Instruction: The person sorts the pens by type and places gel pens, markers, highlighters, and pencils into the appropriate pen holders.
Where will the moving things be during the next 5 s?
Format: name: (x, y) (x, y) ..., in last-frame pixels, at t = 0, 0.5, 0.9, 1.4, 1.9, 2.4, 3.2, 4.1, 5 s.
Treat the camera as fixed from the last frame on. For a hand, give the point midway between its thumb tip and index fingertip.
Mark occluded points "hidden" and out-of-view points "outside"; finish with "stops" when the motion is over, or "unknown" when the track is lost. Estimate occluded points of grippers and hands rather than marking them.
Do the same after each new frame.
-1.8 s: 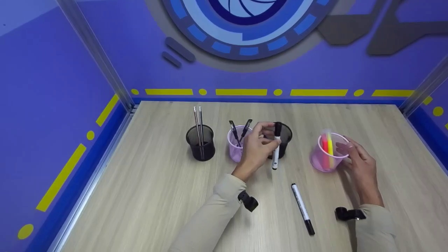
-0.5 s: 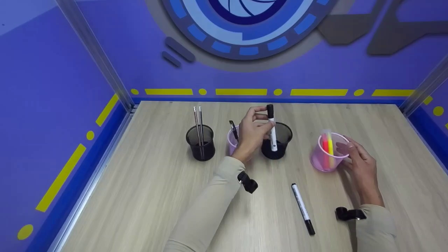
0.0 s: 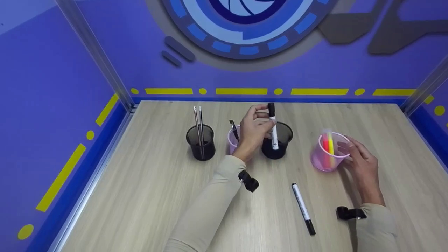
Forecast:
white marker with black cap: (273, 127) (273, 125) (270, 124) (270, 122) (272, 121) (272, 120) stops
left hand: (275, 117) (273, 115) (271, 113) (271, 112) (273, 111) stops
right hand: (348, 143) (354, 137) (348, 130) (322, 128) (304, 131) (294, 133) stops

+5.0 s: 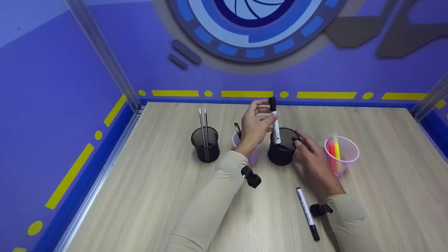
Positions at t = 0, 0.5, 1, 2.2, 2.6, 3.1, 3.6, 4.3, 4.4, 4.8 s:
white marker with black cap: (275, 121) (278, 122) (281, 130) (283, 140) (283, 142) (284, 143) (287, 142) (282, 141) stops
left hand: (276, 111) (279, 113) (283, 122) (287, 132) stops

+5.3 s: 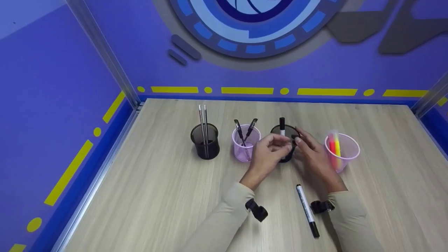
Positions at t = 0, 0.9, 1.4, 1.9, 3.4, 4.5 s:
white marker with black cap: (307, 210) (307, 210) (307, 210) (306, 209) (281, 189) (284, 169)
left hand: (292, 146) (295, 174) (299, 183) (299, 184) (288, 176) (288, 167)

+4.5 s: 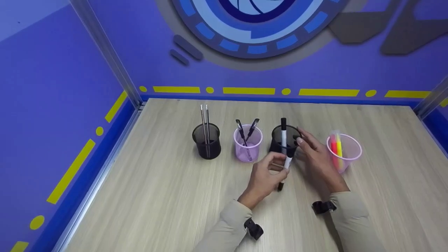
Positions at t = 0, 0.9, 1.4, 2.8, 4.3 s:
white marker with black cap: (286, 169) (282, 155) (279, 145) (280, 126) (281, 140)
left hand: (290, 167) (285, 149) (282, 137) (281, 119) (284, 130)

